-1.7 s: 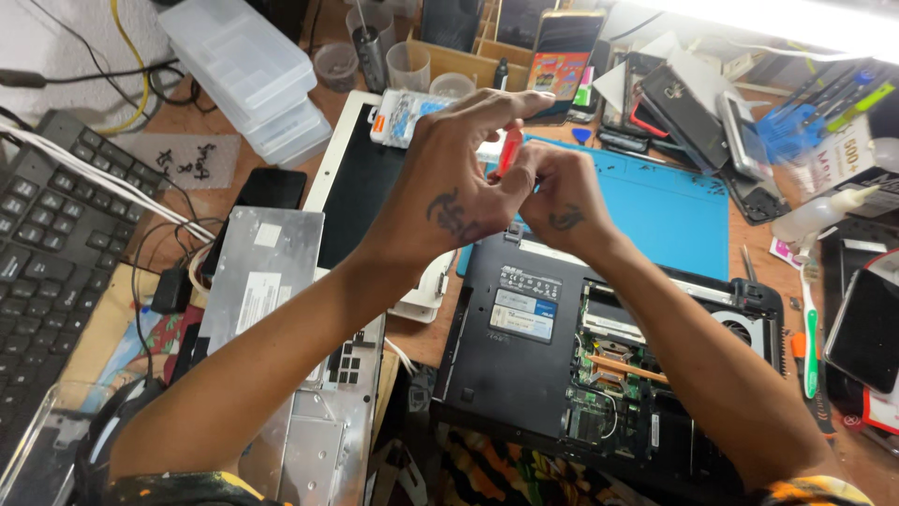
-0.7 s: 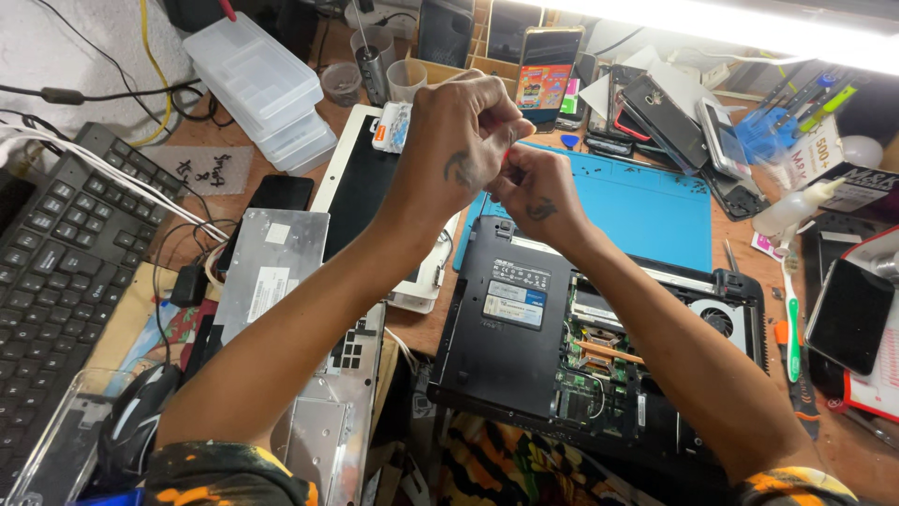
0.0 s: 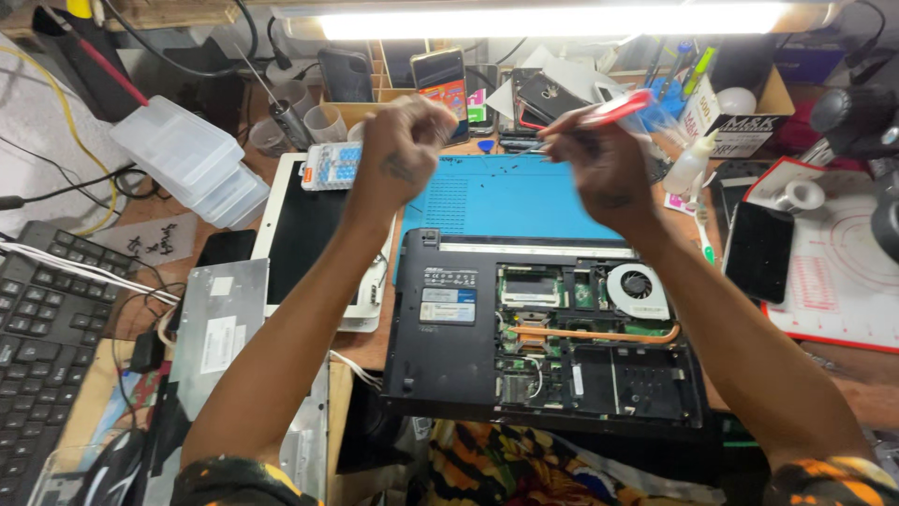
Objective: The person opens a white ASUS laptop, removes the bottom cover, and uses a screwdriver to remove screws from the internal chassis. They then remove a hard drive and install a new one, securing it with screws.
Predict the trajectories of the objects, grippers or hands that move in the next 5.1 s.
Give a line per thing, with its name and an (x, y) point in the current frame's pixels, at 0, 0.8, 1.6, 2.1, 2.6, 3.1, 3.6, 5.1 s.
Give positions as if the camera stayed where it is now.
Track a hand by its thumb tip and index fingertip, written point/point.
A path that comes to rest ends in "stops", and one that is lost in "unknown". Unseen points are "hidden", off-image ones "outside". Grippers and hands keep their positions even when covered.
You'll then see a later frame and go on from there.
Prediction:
red-handled screwdriver: (587, 125) (682, 169) (699, 167) (659, 184) (643, 201) (650, 198) (698, 181) (687, 183)
left hand: (454, 118)/(453, 122) (551, 155)/(551, 151) (575, 185)/(568, 171) (546, 210)/(544, 189) (528, 222)/(540, 213) (534, 225)/(537, 218) (551, 164)/(554, 163) (536, 154)/(535, 151)
right hand: (556, 140)/(551, 133) (659, 167)/(658, 164) (675, 165)/(673, 163) (639, 185)/(637, 182) (612, 205)/(615, 200) (622, 198)/(634, 198) (664, 177)/(675, 177) (654, 181)/(664, 179)

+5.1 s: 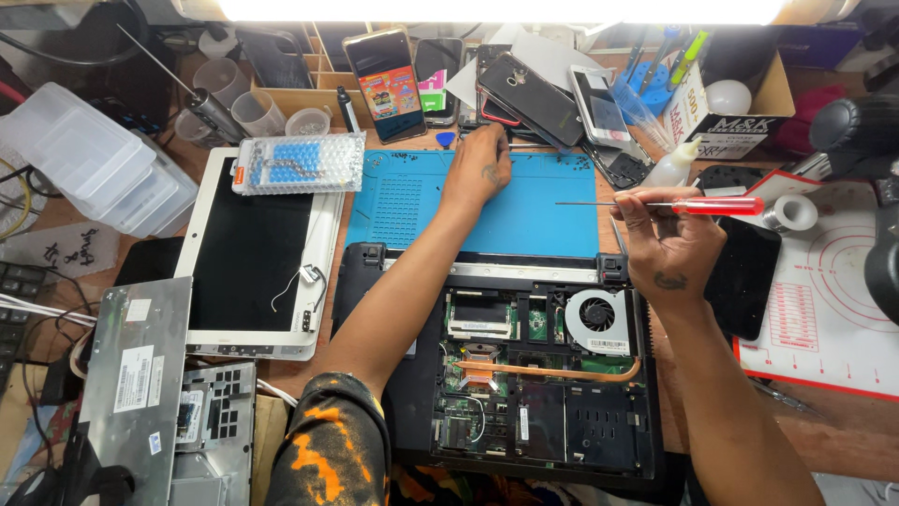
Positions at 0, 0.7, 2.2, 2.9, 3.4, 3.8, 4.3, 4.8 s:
red-handled screwdriver: (660, 205) (663, 205) (571, 237) (502, 382) (528, 458) (530, 431) (598, 336) (606, 326)
silver-backed laptop keyboard: (131, 401) (131, 401) (131, 401) (131, 401) (131, 401) (131, 401) (166, 397) (157, 404)
left hand: (503, 151)/(502, 147) (498, 142)/(503, 133) (211, 251)/(234, 224) (304, 456)/(315, 453) (428, 487)/(448, 490) (447, 476)/(454, 479) (157, 436)/(28, 405) (157, 499)/(19, 447)
right hand: (623, 201)/(636, 198) (626, 197)/(636, 197) (617, 255)/(595, 253) (519, 381)/(515, 366) (507, 453)/(498, 431) (503, 418)/(509, 411) (576, 348)/(587, 348) (589, 345)/(596, 346)

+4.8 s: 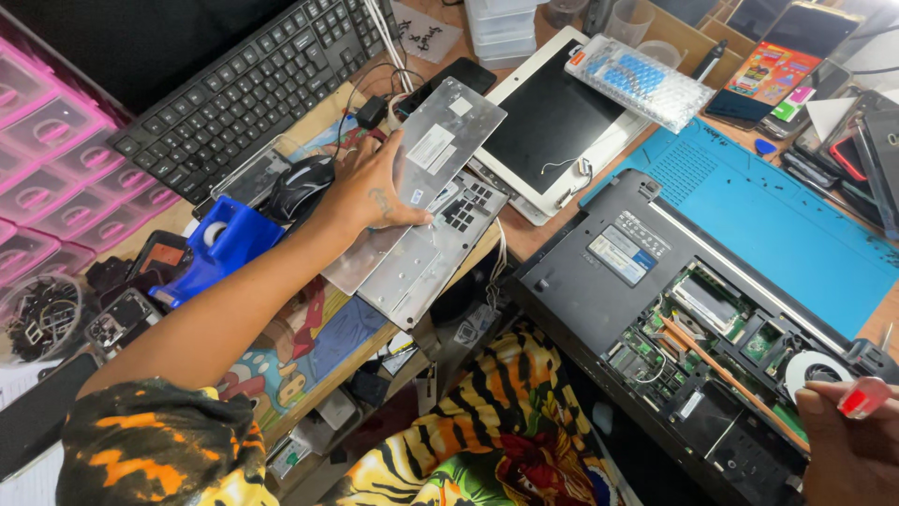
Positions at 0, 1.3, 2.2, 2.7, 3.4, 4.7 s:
red-handled screwdriver: (857, 402) (818, 346) (778, 254) (789, 265) (805, 280) (805, 280)
silver-backed laptop keyboard: (414, 180) (520, 125) stops
RAM module: hidden (420, 190) (420, 190) (412, 195) (700, 284) (707, 305)
left hand: (426, 225)/(396, 128) (493, 152)/(549, 92) (425, 184)/(444, 160) (426, 199)/(432, 175) (698, 264)/(697, 235) (720, 267)/(724, 271)
right hand: (809, 406)/(816, 412) (797, 356)/(814, 365) (762, 254)/(775, 255) (784, 270)/(789, 263) (750, 295)/(754, 270) (752, 313)/(752, 301)

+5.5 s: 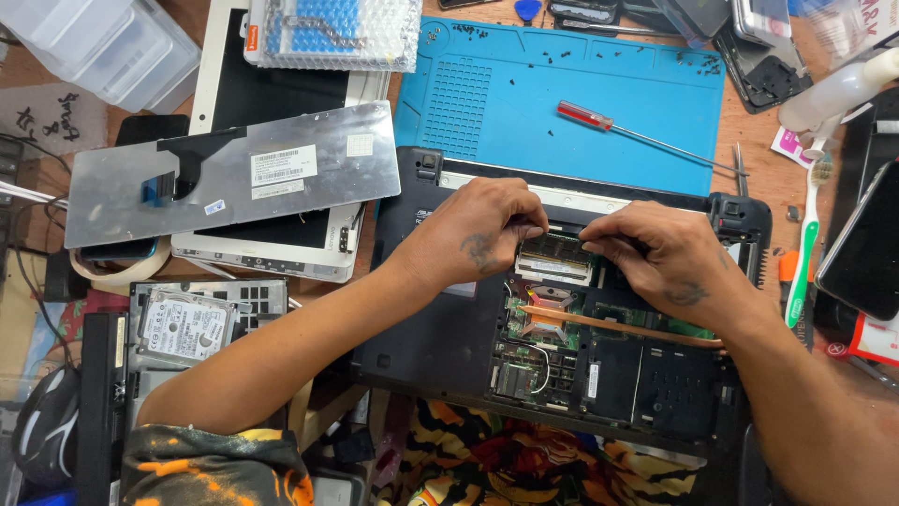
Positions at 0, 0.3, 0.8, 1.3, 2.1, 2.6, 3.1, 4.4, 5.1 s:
hard drive in metal caddy: (185, 327) (185, 327) (185, 327) (185, 327) (185, 327) (185, 327) (178, 313) (747, 264) (682, 324)
left hand: (533, 230)/(538, 232) (525, 231)/(535, 230) (512, 251)/(525, 247) (507, 261)/(525, 250) (460, 247)/(501, 216) (120, 282)/(138, 260) (214, 356)/(104, 305) (759, 340)/(750, 181) (631, 341)/(640, 311)
right hand: (597, 248)/(587, 234) (596, 249)/(585, 236) (591, 257)/(582, 241) (591, 264)/(577, 245) (602, 262)/(585, 245) (592, 232)/(589, 222) (621, 216)/(622, 206) (777, 314)/(781, 256) (771, 344)/(728, 308)

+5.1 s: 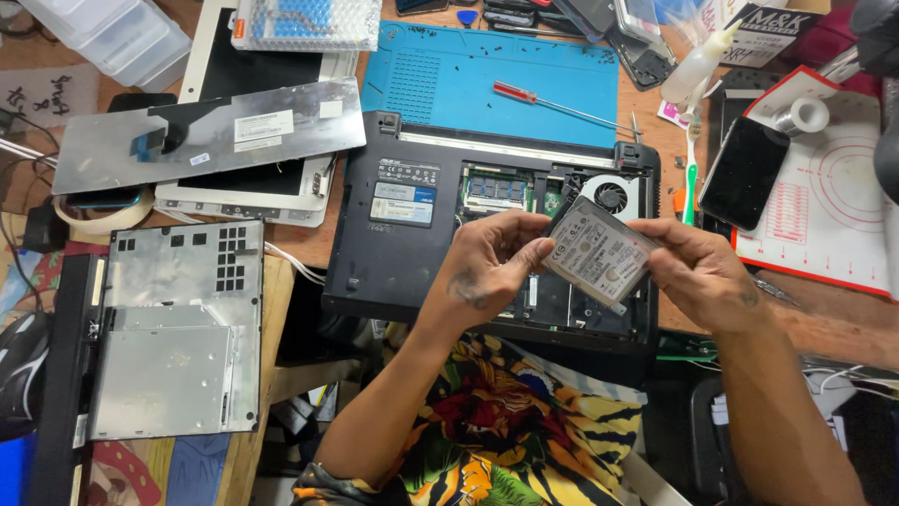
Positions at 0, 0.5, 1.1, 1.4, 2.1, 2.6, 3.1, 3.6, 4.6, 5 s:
hard drive in metal caddy: (597, 253) (619, 292) (586, 295) (584, 297) (580, 295) (581, 298) (579, 296) (569, 297) (582, 295) (583, 296)
left hand: (550, 246)/(557, 227) (553, 258)/(574, 236) (501, 273)/(512, 258) (502, 272)/(511, 259) (502, 272)/(511, 258) (501, 273)/(510, 259) (503, 273)/(512, 259) (503, 278)/(513, 257) (544, 317)/(529, 264) (548, 321)/(534, 271)
right hand: (663, 256)/(631, 239) (661, 341)/(622, 283) (612, 345)/(613, 294) (608, 348)/(611, 297) (604, 347)/(610, 302) (605, 348)/(605, 303) (603, 346)/(593, 300) (592, 346)/(582, 298) (629, 342)/(632, 320) (624, 353)/(633, 330)

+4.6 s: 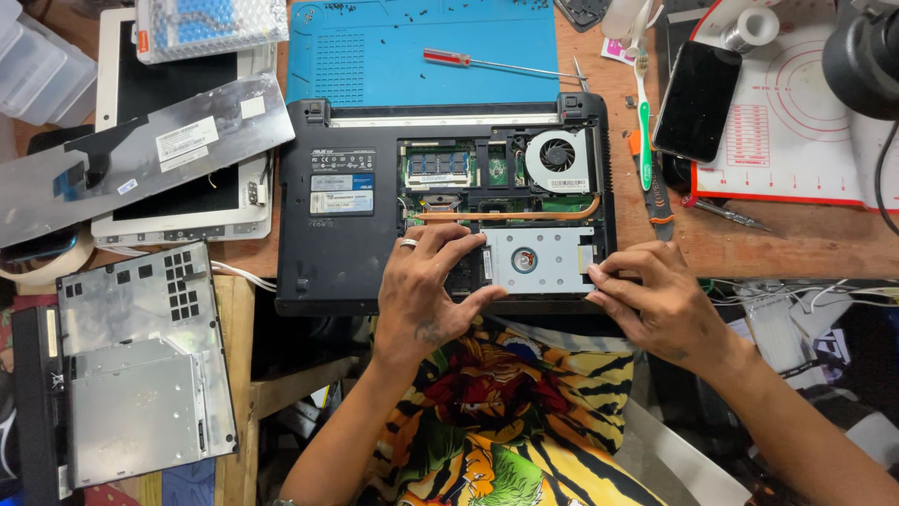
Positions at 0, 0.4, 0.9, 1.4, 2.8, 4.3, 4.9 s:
red-handled screwdriver: (497, 66) (497, 66) (497, 66) (497, 66) (497, 66) hidden (534, 292)
left hand: (501, 290)/(478, 239) (506, 293)/(483, 245) (504, 308)/(479, 255) (493, 301)/(477, 260) (430, 259)/(429, 253) (133, 435)/outside (145, 418)/outside
right hand: (593, 300)/(592, 277) (589, 311)/(594, 288) (585, 320)/(589, 286) (613, 304)/(608, 273) (554, 118)/(549, 60) unknown

